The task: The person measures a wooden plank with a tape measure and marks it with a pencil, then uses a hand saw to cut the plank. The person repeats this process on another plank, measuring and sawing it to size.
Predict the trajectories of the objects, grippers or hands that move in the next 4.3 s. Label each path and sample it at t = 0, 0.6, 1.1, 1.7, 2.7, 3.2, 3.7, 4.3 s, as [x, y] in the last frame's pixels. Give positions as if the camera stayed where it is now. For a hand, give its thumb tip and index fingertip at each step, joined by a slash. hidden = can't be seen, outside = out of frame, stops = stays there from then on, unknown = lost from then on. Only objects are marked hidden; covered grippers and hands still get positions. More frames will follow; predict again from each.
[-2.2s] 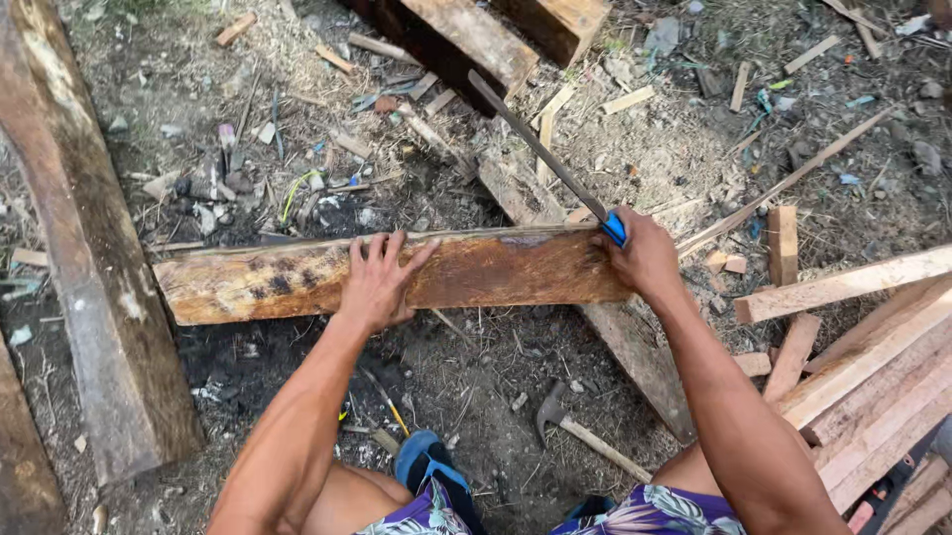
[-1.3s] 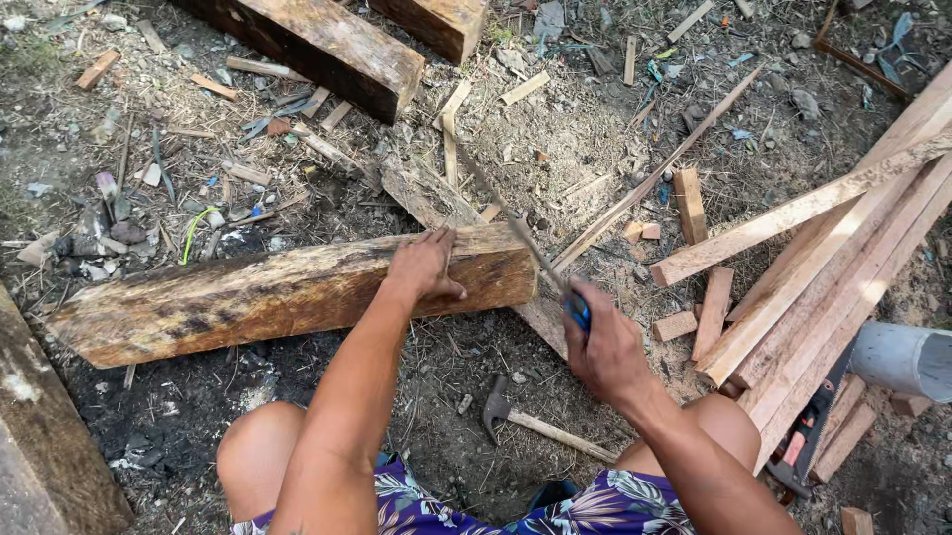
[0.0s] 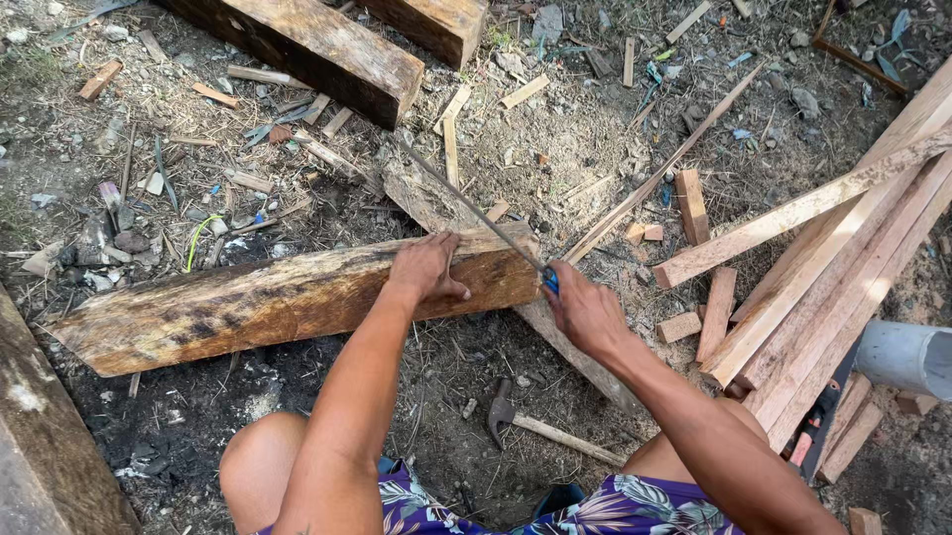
blue-handled machete: [476, 213] [420, 246] [448, 297] [520, 230] [504, 210] [504, 215] [460, 159] [515, 185]
left hand: [468, 299]/[454, 233] [467, 297]/[455, 229] [469, 296]/[451, 234] [469, 305]/[455, 236] [468, 308]/[458, 241] [468, 304]/[457, 238] [466, 308]/[455, 241] [469, 325]/[452, 244]
right hand: [559, 290]/[559, 276] [552, 309]/[558, 294] [549, 297]/[560, 288] [567, 272]/[573, 268] [561, 275]/[572, 265] [564, 281]/[574, 268] [550, 270]/[554, 253] [568, 281]/[575, 257]

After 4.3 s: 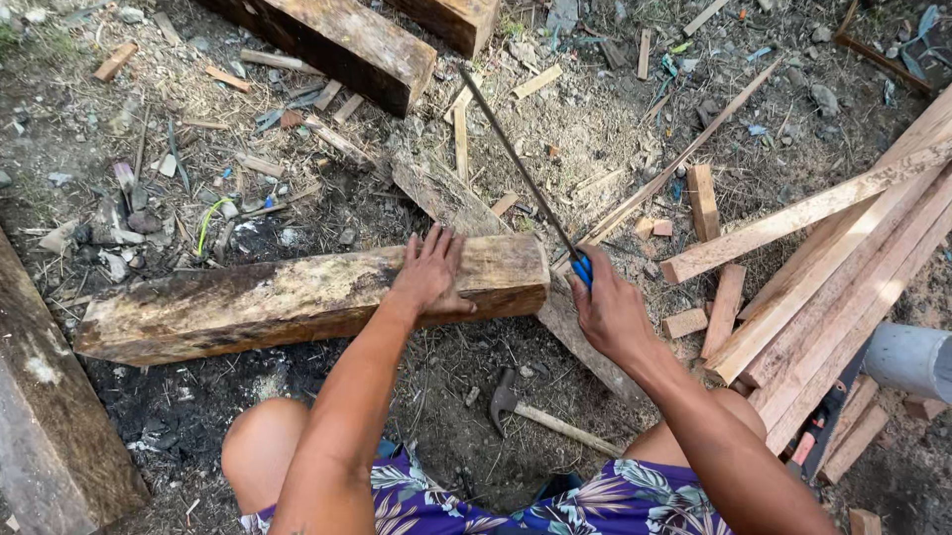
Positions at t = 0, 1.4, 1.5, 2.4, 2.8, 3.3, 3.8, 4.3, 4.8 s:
weathered wooden plank: [315, 299] [316, 304] [309, 306] [323, 298] [330, 294] [313, 316] [312, 324] stops
blue-handled machete: [528, 178] [519, 227] [493, 219] [569, 260] [579, 219] [526, 222] [514, 216] [515, 233] [518, 225]
left hand: [476, 317]/[462, 235] [470, 313]/[454, 235] [471, 314]/[454, 235] [475, 318]/[460, 237] [497, 318]/[496, 226] [488, 329]/[478, 249] [486, 329]/[485, 255] [492, 337]/[486, 263] [491, 337]/[485, 266]
right hand: [578, 277]/[586, 253] [578, 280]/[580, 276] [561, 288]/[563, 278] [598, 302]/[611, 289] [600, 298]/[613, 290] [598, 305]/[614, 286] [586, 298]/[594, 280] [581, 286]/[590, 275] [585, 284]/[593, 272]

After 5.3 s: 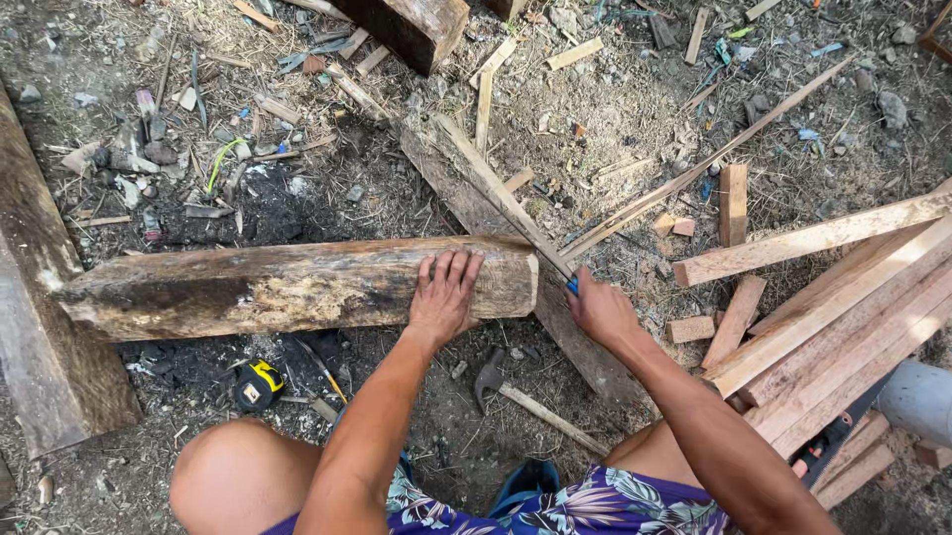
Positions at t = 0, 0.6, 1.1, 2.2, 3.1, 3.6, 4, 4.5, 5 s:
weathered wooden plank: [300, 287] [296, 285] [293, 300] [316, 274] [311, 241] [310, 237] [307, 243] [312, 249] [318, 250]
blue-handled machete: [509, 205] [522, 205] [539, 213] [598, 269] [507, 252] [516, 217] [494, 240] [517, 219] [493, 250]
left hand: [474, 329]/[478, 260] [470, 327]/[479, 266] [462, 315]/[478, 279] [385, 316]/[421, 245] [460, 292]/[472, 234] [460, 287]/[479, 217] [462, 295]/[474, 225] [461, 305]/[477, 228] [462, 308]/[473, 243]
right hand: [570, 294]/[577, 289] [578, 295]/[589, 282] [555, 305]/[573, 300] [542, 294]/[556, 290] [553, 292]/[563, 279] [557, 286]/[565, 277] [545, 279]/[560, 274] [554, 276]/[565, 268] [551, 287]/[561, 277]

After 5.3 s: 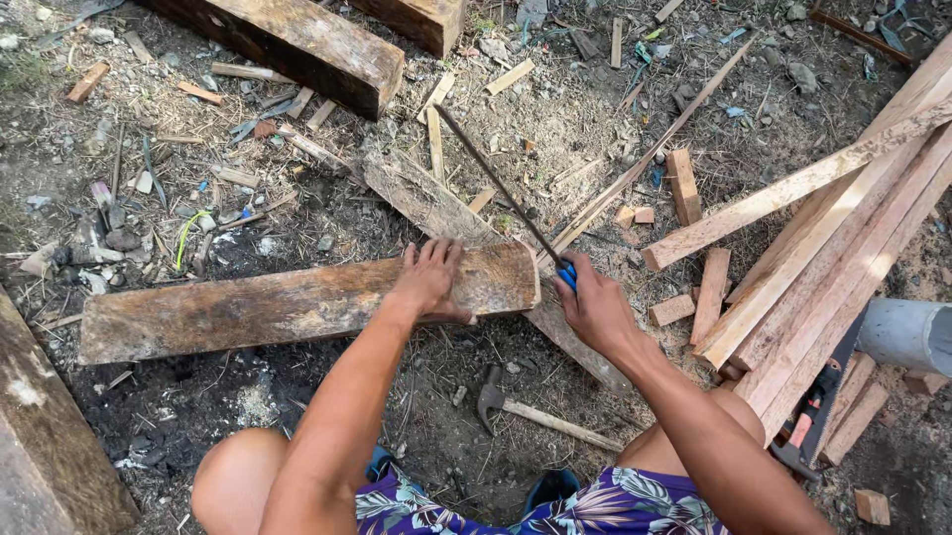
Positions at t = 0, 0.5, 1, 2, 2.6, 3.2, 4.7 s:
weathered wooden plank: [309, 303] [305, 301] [307, 307] [299, 313] [313, 338] [290, 297] [273, 312]
blue-handled machete: [506, 196] [493, 203] [496, 192] [491, 184] [550, 231] [544, 191] [453, 202]
left hand: [469, 324]/[463, 232] [474, 321]/[459, 238] [474, 330]/[455, 243] [470, 339]/[457, 264] [476, 354]/[471, 285] [444, 307]/[447, 220] [438, 296]/[437, 225]
right hand: [562, 280]/[570, 265] [558, 282]/[569, 271] [560, 273]/[568, 266] [563, 292]/[573, 279] [542, 310]/[559, 305] [570, 279]/[575, 268] [532, 278]/[536, 263]

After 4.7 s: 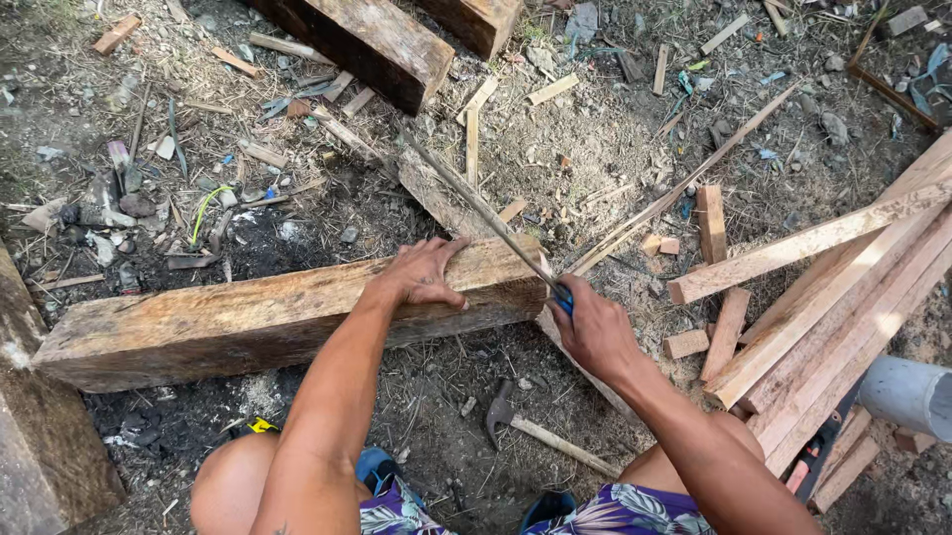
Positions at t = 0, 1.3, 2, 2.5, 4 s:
weathered wooden plank: [295, 314] [309, 311] [333, 312] [338, 328] [350, 294]
blue-handled machete: [488, 218] [506, 211] [542, 234] [605, 257] [578, 327]
left hand: [463, 312]/[465, 239] [465, 323]/[468, 235] [465, 328]/[471, 238] [481, 342]/[482, 255] [298, 348]/[307, 261]
right hand: [563, 303]/[567, 288] [568, 281]/[576, 274] [580, 299]/[588, 293] [615, 315]/[640, 295] [465, 323]/[440, 248]

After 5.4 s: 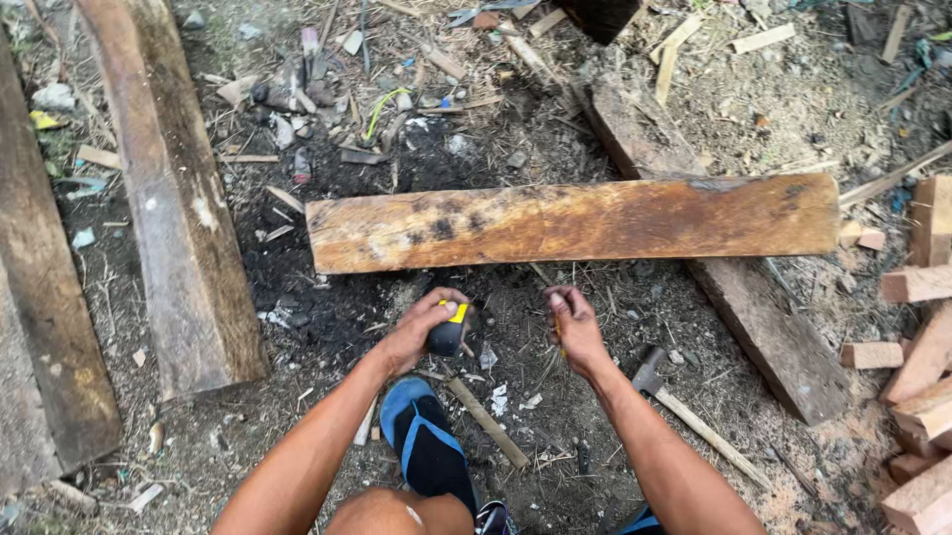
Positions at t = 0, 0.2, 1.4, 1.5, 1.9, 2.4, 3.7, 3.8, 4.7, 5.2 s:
yellow and black tape measure: [446, 327] [487, 310] [537, 287] [541, 258] [549, 243] [540, 243] [547, 243] [548, 237] [390, 217] [343, 201]
yellow pencil: [558, 324] [591, 315] [680, 320] [764, 312] [856, 262] [667, 234] [641, 231] [642, 235] [499, 226] [390, 175]
left hand: [454, 310]/[464, 299] [501, 308]/[507, 279] [601, 271]/[585, 253] [604, 240]/[583, 227] [602, 217]/[584, 195] [583, 207]/[560, 193] [587, 202]/[559, 190] [587, 197]/[557, 187] [422, 183]/[403, 169] [349, 163]/[336, 152]
right hand: [552, 294]/[546, 288] [603, 274]/[589, 271] [670, 271]/[666, 275] [777, 252]/[769, 263] [829, 234]/[826, 241] [711, 202]/[659, 202] [630, 224]/[638, 227] [627, 231]/[638, 236] [486, 222]/[487, 216] [385, 173]/[392, 172]

